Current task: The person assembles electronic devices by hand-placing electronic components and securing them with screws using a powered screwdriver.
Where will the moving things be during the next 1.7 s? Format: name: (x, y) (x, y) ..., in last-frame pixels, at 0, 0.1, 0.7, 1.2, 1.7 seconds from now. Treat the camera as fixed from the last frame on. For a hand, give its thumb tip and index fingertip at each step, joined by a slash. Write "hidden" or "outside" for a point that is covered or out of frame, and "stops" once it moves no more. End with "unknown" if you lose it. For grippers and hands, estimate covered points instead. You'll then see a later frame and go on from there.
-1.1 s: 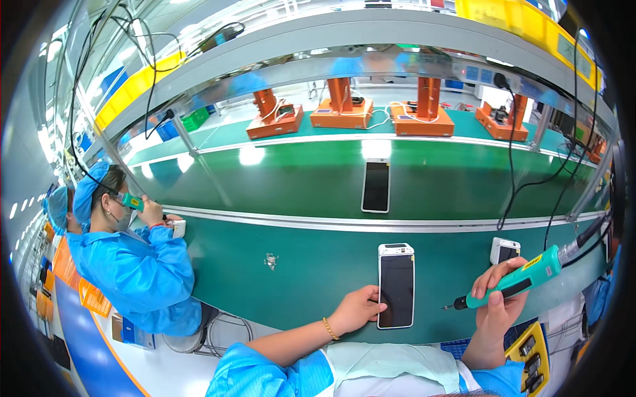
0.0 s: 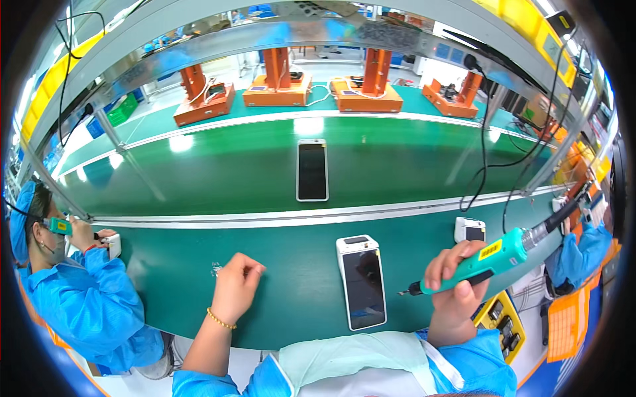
teal electric screwdriver: (479, 265) (481, 264) (490, 255) (469, 250) (470, 256)
left hand: (259, 272)/(255, 270) (289, 278)/(288, 276) (360, 294)/(360, 292) (362, 301)/(359, 296) (364, 302)/(360, 297)
right hand: (460, 287)/(466, 250) (463, 287)/(466, 250) (453, 299)/(465, 244) (437, 291)/(442, 246) (435, 301)/(445, 253)

